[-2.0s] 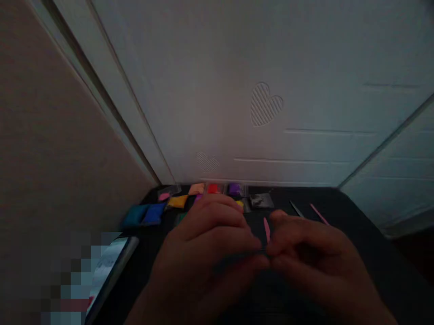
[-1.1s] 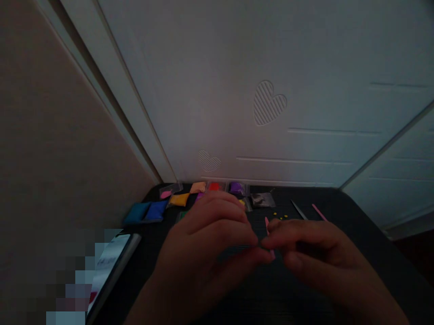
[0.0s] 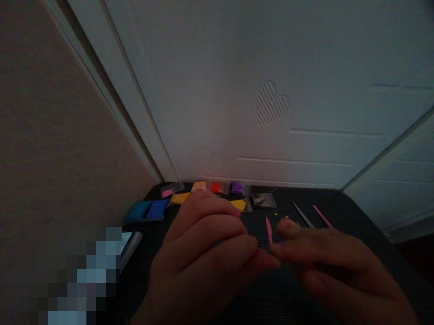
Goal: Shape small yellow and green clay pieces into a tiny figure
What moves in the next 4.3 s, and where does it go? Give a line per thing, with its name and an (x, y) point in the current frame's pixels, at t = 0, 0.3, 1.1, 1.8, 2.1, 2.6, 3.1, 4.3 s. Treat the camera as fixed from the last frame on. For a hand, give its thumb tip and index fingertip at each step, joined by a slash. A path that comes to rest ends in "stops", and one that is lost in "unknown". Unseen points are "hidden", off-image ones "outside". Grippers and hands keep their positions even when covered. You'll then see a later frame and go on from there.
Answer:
small green clay piece: (266, 249) (270, 260) (282, 281) (286, 290) (291, 289) (295, 295) (300, 291) (278, 256)
left hand: (272, 259)/(261, 251) (277, 272)/(273, 258) (298, 307)/(284, 280) (291, 310)/(290, 293) (296, 311)/(293, 292) (293, 299)/(301, 310) (293, 298)/(305, 308) (263, 259)/(275, 264)

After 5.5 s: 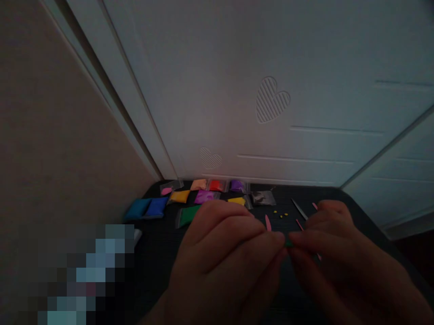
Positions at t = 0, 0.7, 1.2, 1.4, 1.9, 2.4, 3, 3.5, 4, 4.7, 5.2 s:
small green clay piece: (288, 243) (294, 247) (291, 244) (288, 244) (294, 248) (298, 243) (298, 240) (300, 243) (297, 244) (285, 239) (280, 237)
left hand: (272, 250)/(288, 244) (278, 251)/(291, 247) (274, 250)/(284, 244) (273, 250)/(286, 247) (275, 255)/(293, 248) (289, 262)/(296, 247) (285, 259)/(293, 240) (289, 257)/(298, 248) (278, 251)/(299, 252) (270, 243)/(281, 241) (272, 237)/(277, 238)
right hand: (298, 252)/(290, 245) (300, 248)/(296, 255) (298, 251)/(292, 243) (294, 246)/(287, 242) (302, 252)/(300, 253) (304, 248)/(300, 244) (300, 249)/(302, 240) (299, 252)/(302, 239) (299, 252)/(298, 245) (291, 255)/(295, 245) (288, 245)/(286, 236)

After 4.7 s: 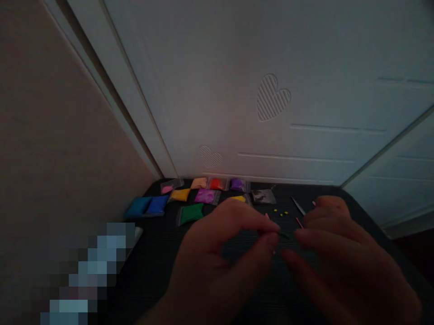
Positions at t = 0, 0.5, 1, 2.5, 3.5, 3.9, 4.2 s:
small green clay piece: (284, 236) (280, 234) (284, 236) (330, 243) (301, 240) stops
small yellow clay piece: hidden hidden hidden (301, 220) (298, 229) stops
left hand: (270, 240)/(280, 238) (272, 234)/(276, 235) (249, 206)/(252, 202) (299, 221)/(298, 214) (294, 230)/(295, 226) stops
right hand: (290, 252)/(294, 242) (287, 242)/(286, 232) (291, 243)/(290, 235) (334, 250)/(342, 243) (312, 252)/(307, 243) (310, 249)/(304, 240) (309, 249)/(306, 239)

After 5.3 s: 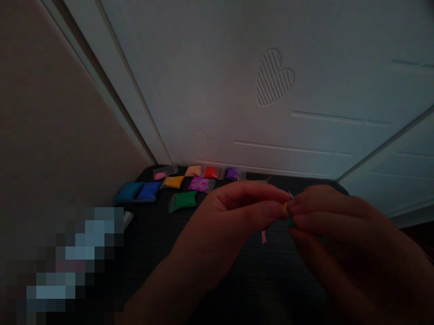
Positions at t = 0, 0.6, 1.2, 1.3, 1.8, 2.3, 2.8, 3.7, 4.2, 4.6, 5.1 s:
small green clay piece: (290, 223) (295, 221) (297, 224) (298, 225) (298, 225) (298, 226) (299, 229) (300, 225) (299, 223) (299, 222) (298, 219)
small yellow clay piece: (285, 209) (291, 213) (292, 215) (291, 215) (292, 217) (293, 219) (296, 224) (298, 218) (299, 215) stops
left hand: (280, 207)/(288, 196) (285, 216)/(290, 200) (293, 222)/(300, 204) (293, 221)/(300, 204) (293, 229)/(300, 206) (293, 231)/(310, 214) (285, 237)/(312, 221) (284, 238)/(308, 224) (282, 235)/(311, 224) (283, 237)/(312, 226) (284, 236)/(311, 222)

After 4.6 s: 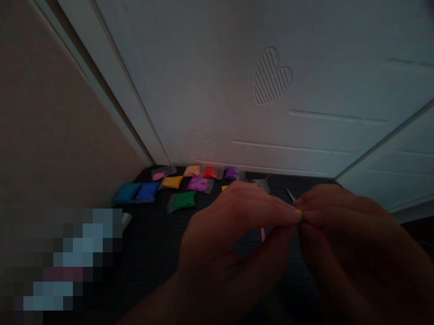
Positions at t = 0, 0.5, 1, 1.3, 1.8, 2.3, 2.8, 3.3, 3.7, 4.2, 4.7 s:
small green clay piece: (299, 221) (299, 218) (280, 203) (285, 205) (290, 201) (286, 200) (290, 199) (288, 196) (288, 197) (287, 196) (281, 197)
small yellow clay piece: (298, 214) (298, 212) (279, 197) (289, 202) (294, 204) (290, 203) (292, 205) (290, 202) (289, 202) (289, 200) (283, 201)
left hand: (283, 236)/(313, 225) (284, 235)/(311, 221) (273, 207)/(276, 196) (282, 207)/(285, 201) (281, 214)/(285, 199) (281, 210)/(284, 199) (281, 211)/(285, 201) (278, 213)/(283, 202) (274, 215)/(288, 202) (272, 214)/(288, 199) (282, 210)/(279, 194)
right hand: (297, 235)/(309, 224) (296, 234)/(307, 222) (309, 227)/(317, 204) (295, 220)/(299, 195) (298, 212)/(294, 202) (290, 219)/(290, 203) (298, 212)/(294, 204) (295, 206)/(295, 201) (292, 205)/(293, 198) (294, 206)/(294, 197) (288, 206)/(286, 201)

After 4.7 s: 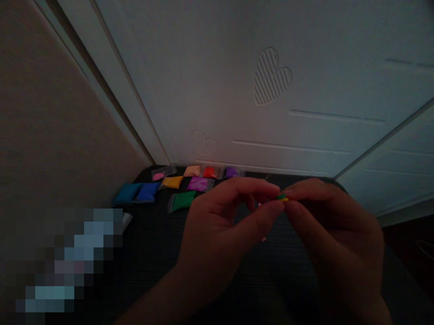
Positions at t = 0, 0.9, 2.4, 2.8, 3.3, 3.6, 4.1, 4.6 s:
small green clay piece: (281, 196) (173, 140) hidden hidden hidden hidden hidden hidden
small yellow clay piece: (284, 200) (177, 144) (251, 178) (259, 186) hidden hidden hidden hidden
left hand: (282, 208)/(280, 192) (175, 149)/(170, 138) (247, 180)/(248, 173) (255, 188)/(255, 181) (220, 201)/(220, 195) (217, 198)/(217, 192) (219, 195)/(219, 189) (219, 195)/(219, 189)
right hand: (289, 205)/(286, 200) (220, 209)/(219, 205) (233, 230)/(226, 225) (234, 232)/(225, 228) (232, 232)/(226, 220) (231, 230)/(226, 220) (238, 227)/(231, 217) (239, 227)/(232, 217)

